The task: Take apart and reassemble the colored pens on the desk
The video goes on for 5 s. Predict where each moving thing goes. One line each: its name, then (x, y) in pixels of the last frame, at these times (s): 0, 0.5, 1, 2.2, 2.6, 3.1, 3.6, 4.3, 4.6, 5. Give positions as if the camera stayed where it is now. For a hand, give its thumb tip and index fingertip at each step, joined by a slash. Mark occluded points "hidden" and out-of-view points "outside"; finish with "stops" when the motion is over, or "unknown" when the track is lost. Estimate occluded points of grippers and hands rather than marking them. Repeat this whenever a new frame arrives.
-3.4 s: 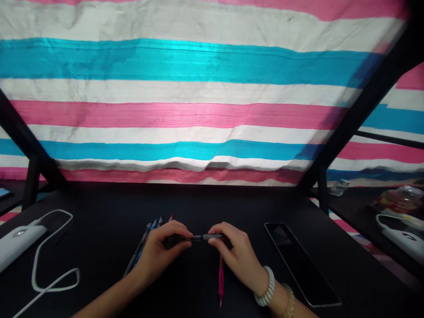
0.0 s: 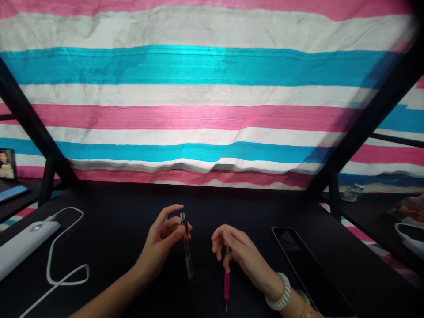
gray pen with dark barrel: (186, 246) (179, 250) (175, 250) (172, 232) (173, 232) (175, 233) stops
pink pen: (227, 275) (227, 275) (227, 275) (227, 275) (232, 270) (207, 241) (204, 250) (201, 252) (201, 250) (208, 260)
left hand: (185, 225)/(181, 208) (182, 219)/(178, 208) (182, 219)/(178, 209) (177, 223)/(184, 212) (191, 234)/(200, 222) (193, 235)/(197, 236) (197, 247)/(194, 256) (195, 247)/(190, 261) (194, 246)/(192, 257) (201, 256)/(200, 259)
right hand: (221, 228)/(213, 241) (225, 222)/(217, 237) (226, 221)/(219, 235) (225, 232)/(237, 244) (225, 251)/(228, 256) (216, 247)/(215, 251) (215, 250)/(213, 257) (212, 251)/(213, 257) (211, 248)/(212, 254) (215, 255)/(214, 277)

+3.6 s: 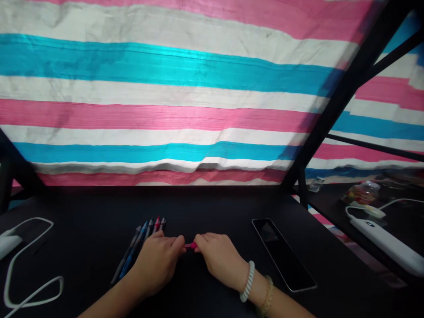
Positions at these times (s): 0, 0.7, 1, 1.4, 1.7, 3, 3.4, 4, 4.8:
pink pen: (188, 246) (185, 248) (185, 245) (192, 254) (188, 257) (184, 242) (183, 241) (183, 238) (187, 237)
left hand: (182, 245)/(180, 254) (180, 245)/(176, 259) (180, 244)/(177, 255) (186, 253)/(186, 256) (182, 255)/(180, 262) (180, 242)/(177, 251) (181, 241)/(178, 247) (180, 242)/(183, 240) (176, 242)/(183, 239)
right hand: (200, 246)/(199, 252) (197, 247)/(198, 253) (196, 244)/(197, 250) (199, 250)/(199, 271) (203, 258)/(199, 266) (195, 239)/(193, 245) (196, 232)/(197, 245) (198, 231)/(201, 243) (199, 230)/(201, 241)

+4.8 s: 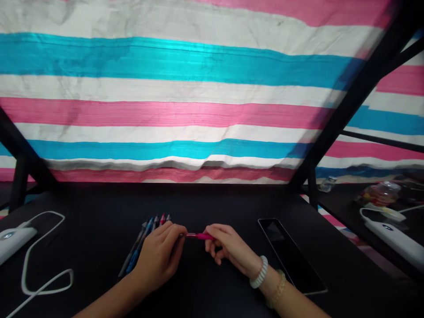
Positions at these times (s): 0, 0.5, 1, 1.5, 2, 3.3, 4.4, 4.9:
pink pen: (192, 235) (192, 234) (191, 231) (194, 223) (202, 217) (193, 228) (191, 230) (192, 234)
left hand: (181, 239)/(188, 237) (184, 234)/(183, 222) (182, 229)/(177, 217) (177, 222)/(170, 221) (177, 221)/(167, 229) (184, 231)/(177, 229) (186, 232)/(180, 232) (187, 232)/(182, 232)
right hand: (204, 228)/(206, 239) (204, 229)/(203, 241) (203, 236)/(202, 234) (213, 227)/(212, 225) (219, 217)/(219, 218) (211, 224)/(207, 222) (210, 230)/(206, 230) (207, 236)/(204, 238)

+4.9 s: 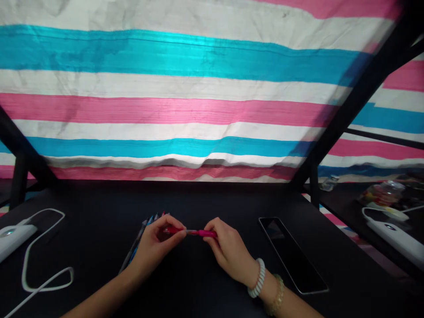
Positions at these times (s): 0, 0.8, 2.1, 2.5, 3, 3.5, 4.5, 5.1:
pink pen: (193, 232) (194, 235) (194, 236) (194, 240) (186, 235) (181, 248) (177, 247) (171, 244)
left hand: (187, 231)/(182, 230) (189, 234)/(183, 233) (184, 236)/(182, 236) (185, 238)/(182, 239) (180, 225)/(170, 206) (182, 227)/(177, 213) (178, 222)/(174, 209) (176, 221)/(178, 209)
right hand: (208, 234)/(205, 236) (205, 237)/(206, 240) (202, 239)/(201, 241) (203, 240)/(206, 253) (196, 248)/(190, 256) (198, 241)/(192, 245) (203, 230)/(198, 238) (205, 226)/(201, 236)

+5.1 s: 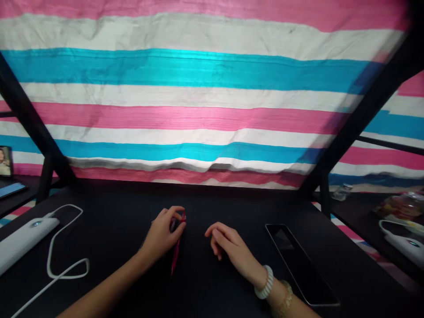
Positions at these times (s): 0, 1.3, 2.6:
gray pen with dark barrel: hidden (179, 234) (202, 256)
pink pen: (178, 245) (182, 240) (209, 262)
red-topped pen with blue grip: hidden (172, 238) (197, 260)
left hand: (183, 222)/(185, 211) (178, 248)/(181, 225) (206, 299)/(212, 259)
right hand: (211, 228)/(207, 238) (188, 284)/(181, 247) (228, 280)/(204, 248)

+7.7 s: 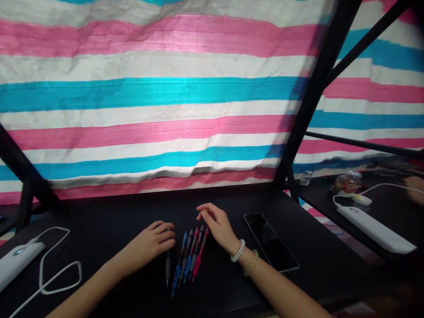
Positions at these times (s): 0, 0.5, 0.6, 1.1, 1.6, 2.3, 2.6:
gray pen with clear barrel: (168, 258) (187, 225) (187, 225) (187, 228) (182, 233) (181, 225) (181, 223)
left hand: (168, 242)/(174, 245) (170, 222)/(181, 219) (171, 224)/(182, 220) (177, 230)/(187, 223) (178, 235)/(176, 241) (179, 232)/(180, 230) (180, 232)/(181, 226)
right hand: (203, 211)/(197, 211) (195, 218)/(190, 235) (193, 224)/(191, 238) (198, 230)/(194, 238) (197, 233)/(196, 239) (195, 223)/(196, 232) (198, 219)/(202, 233)

